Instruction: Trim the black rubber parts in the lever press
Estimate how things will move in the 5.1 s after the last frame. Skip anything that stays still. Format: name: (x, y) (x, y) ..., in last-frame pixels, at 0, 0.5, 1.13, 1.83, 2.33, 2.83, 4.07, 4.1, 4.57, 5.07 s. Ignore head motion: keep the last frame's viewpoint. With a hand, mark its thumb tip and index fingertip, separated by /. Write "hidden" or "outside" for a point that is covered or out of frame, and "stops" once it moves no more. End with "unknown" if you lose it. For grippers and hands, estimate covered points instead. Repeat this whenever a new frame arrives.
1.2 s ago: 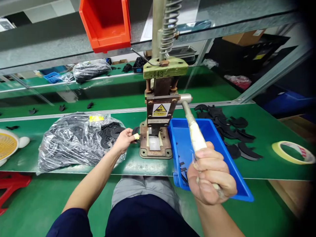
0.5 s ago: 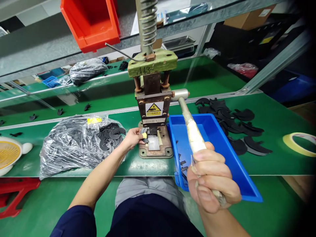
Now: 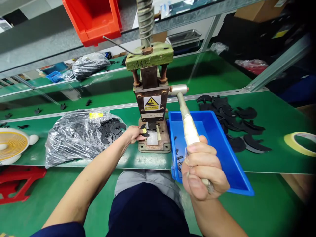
press lever with taped handle: (191, 131) (191, 131) (185, 133) (185, 134) (186, 134) (186, 133) (191, 131) (191, 131) (191, 133) (189, 133)
curved black rubber part: hidden hidden hidden hidden hidden (108, 128) (145, 124) (145, 124) (144, 125) (144, 127)
left hand: (145, 133)/(143, 129) (147, 133)/(144, 129) (146, 126)/(142, 127) (113, 133)/(117, 131) (110, 135)/(113, 132) (111, 132)/(109, 125) (145, 128)/(144, 124) (145, 128)/(144, 123) unknown

